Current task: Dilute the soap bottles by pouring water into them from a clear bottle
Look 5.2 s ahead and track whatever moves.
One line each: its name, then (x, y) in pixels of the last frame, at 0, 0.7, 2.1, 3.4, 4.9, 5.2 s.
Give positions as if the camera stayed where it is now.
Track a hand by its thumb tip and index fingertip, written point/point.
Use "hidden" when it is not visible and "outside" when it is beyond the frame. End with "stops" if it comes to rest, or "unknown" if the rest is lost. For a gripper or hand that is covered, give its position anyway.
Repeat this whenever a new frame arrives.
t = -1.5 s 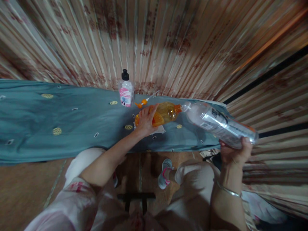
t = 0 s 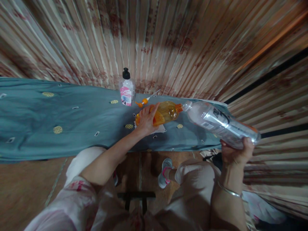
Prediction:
right hand: (245, 138)/(240, 135) (245, 138)/(241, 132) (245, 139)/(242, 129) (245, 138)/(240, 134) (245, 139)/(242, 129) (245, 138)/(242, 127)

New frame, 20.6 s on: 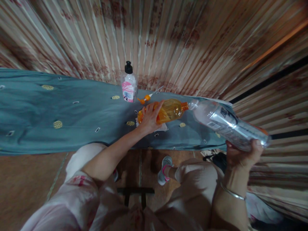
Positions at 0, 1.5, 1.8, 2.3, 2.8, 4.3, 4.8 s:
orange soap bottle: (165, 112) (161, 111) (160, 110) (157, 109) (154, 106) (149, 104) hidden
large clear water bottle: (229, 124) (223, 121) (215, 119) (201, 117) (186, 114) (179, 110) (164, 120)
left hand: (160, 123)/(164, 102) (159, 122)/(161, 100) (157, 122)/(157, 99) (154, 122)/(151, 98) (152, 120)/(146, 96) (154, 120)/(141, 95) unknown
right hand: (254, 141)/(250, 132) (245, 137)/(243, 128) (237, 132)/(230, 128) (219, 129)/(215, 122) (198, 125)/(193, 120) (193, 125)/(181, 120) (178, 135)/(166, 131)

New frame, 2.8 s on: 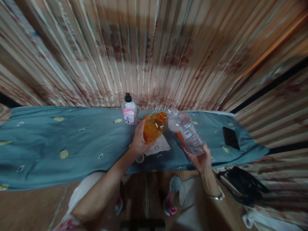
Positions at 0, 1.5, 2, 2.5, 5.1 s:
large clear water bottle: (187, 133) (179, 131) (165, 142) (162, 145) (107, 134)
right hand: (201, 144)/(195, 137) (195, 145)/(182, 140) (181, 157)/(168, 152) (177, 161)/(164, 156) (157, 137)/(162, 133)

